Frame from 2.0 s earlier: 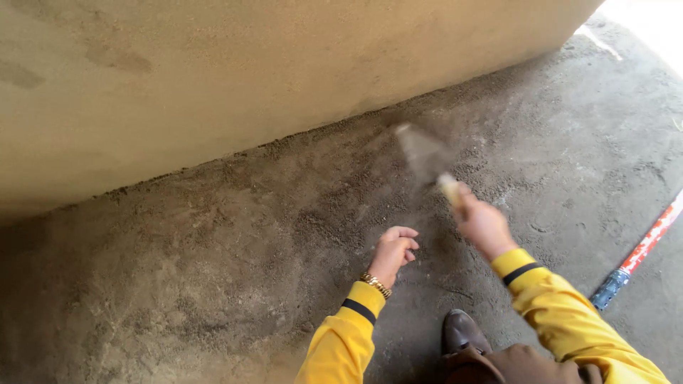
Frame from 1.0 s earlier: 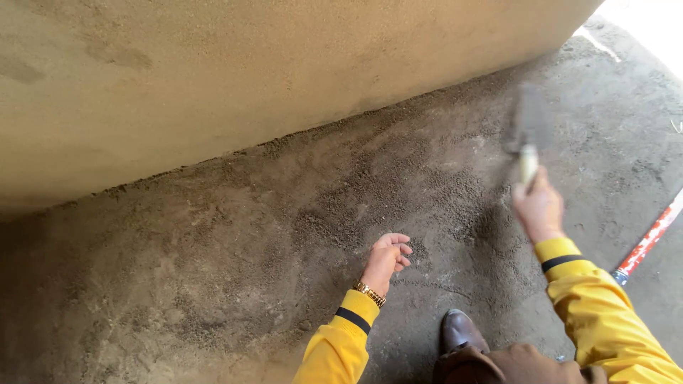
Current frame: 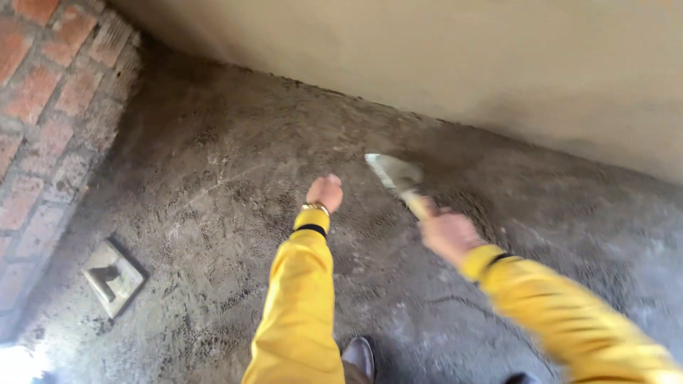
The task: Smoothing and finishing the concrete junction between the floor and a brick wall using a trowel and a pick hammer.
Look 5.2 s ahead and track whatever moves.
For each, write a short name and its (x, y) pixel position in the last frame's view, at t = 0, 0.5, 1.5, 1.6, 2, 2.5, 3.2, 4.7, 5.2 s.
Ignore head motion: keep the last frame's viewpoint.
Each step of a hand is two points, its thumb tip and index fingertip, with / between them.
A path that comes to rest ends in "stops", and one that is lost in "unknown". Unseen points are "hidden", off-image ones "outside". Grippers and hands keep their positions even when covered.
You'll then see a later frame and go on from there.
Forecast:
pointed steel trowel with pale wooden handle: (402, 182) (380, 183) (471, 236) (438, 224) (456, 213) (398, 214) (373, 211) (325, 228) (341, 177)
left hand: (334, 190)/(342, 188) (347, 200)/(359, 196) (396, 191)/(409, 193) (397, 190)/(409, 191) (378, 191)/(389, 187) (362, 189)/(371, 182) (343, 190)/(355, 187) (303, 195)/(305, 200) (217, 264)/(220, 261)
right hand: (423, 221)/(431, 230) (385, 216)/(395, 210) (455, 281)/(473, 268) (442, 277)/(457, 259) (449, 256)/(465, 236) (401, 257)/(412, 253) (383, 253)/(385, 237) (349, 261)/(342, 241) (353, 210)/(358, 194)

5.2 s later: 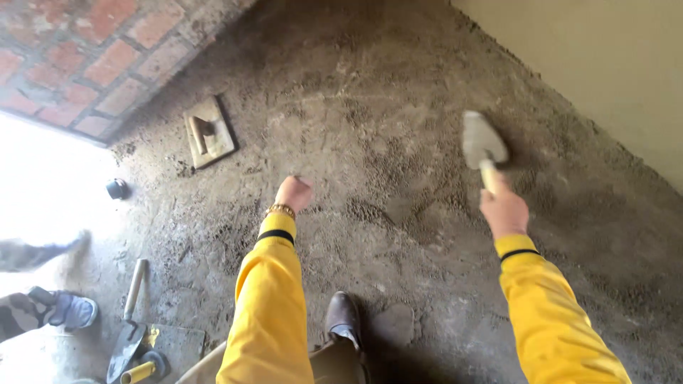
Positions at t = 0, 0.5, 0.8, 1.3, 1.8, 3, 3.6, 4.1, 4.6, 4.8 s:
pointed steel trowel with pale wooden handle: (485, 151) (438, 170) (551, 177) (488, 108) (500, 100) (392, 14) (353, 98) (335, 63) (353, 79) (398, 46)
left hand: (307, 188)/(309, 187) (408, 154)/(405, 160) (442, 140)/(445, 142) (439, 158)/(442, 147) (341, 191)/(346, 182) (345, 204)/(353, 190) (351, 203)/(357, 189) (344, 198)/(350, 184) (321, 187)/(325, 172) (327, 183)/(329, 169)
right hand: (485, 191)/(493, 176) (451, 205)/(464, 192) (525, 207)/(536, 212) (527, 133)/(532, 115) (513, 134)/(524, 121) (406, 42)/(412, 41) (398, 94)/(388, 82) (358, 88)/(356, 73) (395, 85)/(374, 75) (433, 78)/(432, 51)

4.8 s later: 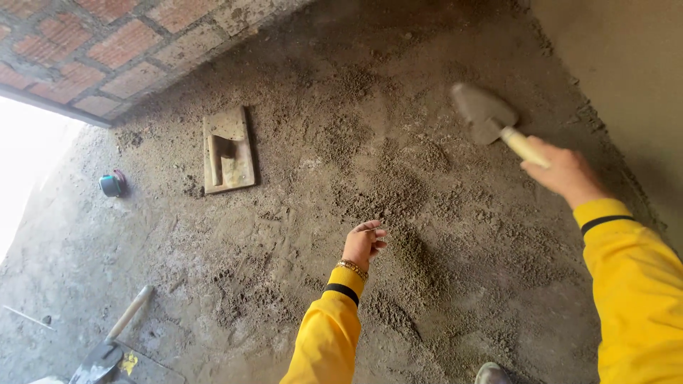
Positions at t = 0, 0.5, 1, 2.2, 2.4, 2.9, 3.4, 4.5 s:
pointed steel trowel with pale wooden handle: (493, 122) (528, 155) (437, 184) (446, 188) (525, 225) (379, 184) (548, 220) (450, 167)
left hand: (372, 237)/(378, 222) (359, 241)/(364, 226) (317, 214)/(328, 199) (322, 197)/(326, 187) (333, 196)/(339, 187) (328, 201)/(333, 190) (350, 201)/(358, 191) (305, 224)/(310, 209)
right hand: (525, 168)/(529, 138) (545, 210)/(551, 190) (488, 226)/(473, 203) (445, 233)/(460, 218) (514, 260)/(532, 253) (393, 218)/(399, 200) (536, 249)/(554, 240) (448, 203)/(460, 187)

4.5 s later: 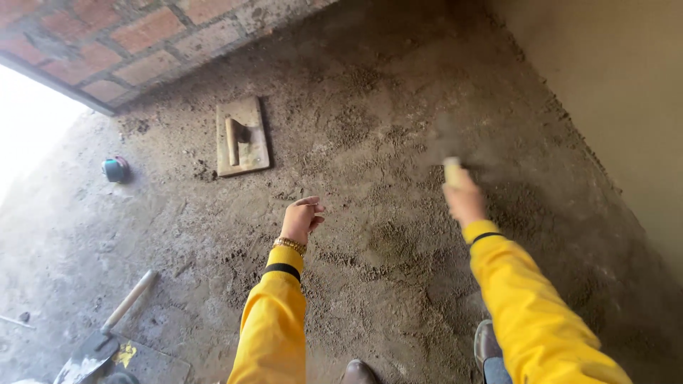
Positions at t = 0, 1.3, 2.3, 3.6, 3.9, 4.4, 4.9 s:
pointed steel trowel with pale wooden handle: (449, 153) (479, 128) (536, 92) (408, 45) (432, 24) (434, 40) (426, 38)
left hand: (312, 211)/(317, 198) (369, 129)/(378, 128) (436, 126)/(434, 129) (358, 154)/(359, 149) (358, 154)/(363, 148) (355, 157)/(358, 151) (343, 158)/(349, 150)
right hand: (448, 186)/(459, 171) (488, 170)/(499, 153) (560, 128)/(571, 111) (421, 81)/(421, 60) (427, 65)/(437, 45) (432, 83)/(444, 63) (429, 86)/(432, 73)

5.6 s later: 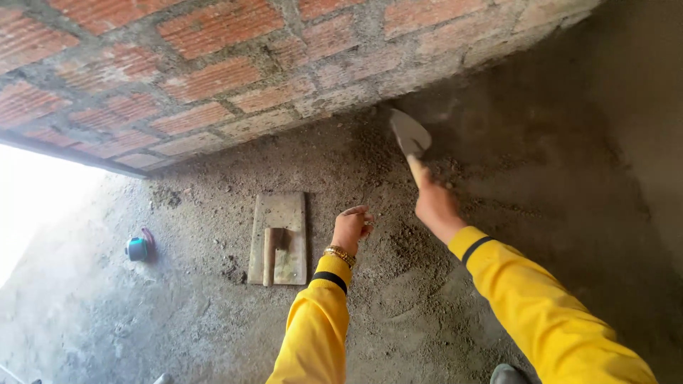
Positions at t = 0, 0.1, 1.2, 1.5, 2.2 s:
pointed steel trowel with pale wooden handle: (411, 145) (403, 145) (460, 138) (415, 144) (454, 145)
left hand: (361, 218)/(366, 208) (360, 218)/(365, 207) (349, 216)/(350, 206) (343, 223)/(345, 214) (348, 215)/(347, 208)
right hand: (421, 198)/(420, 165) (435, 187)/(433, 163) (464, 186)/(472, 168) (422, 182)/(429, 160) (466, 184)/(474, 171)

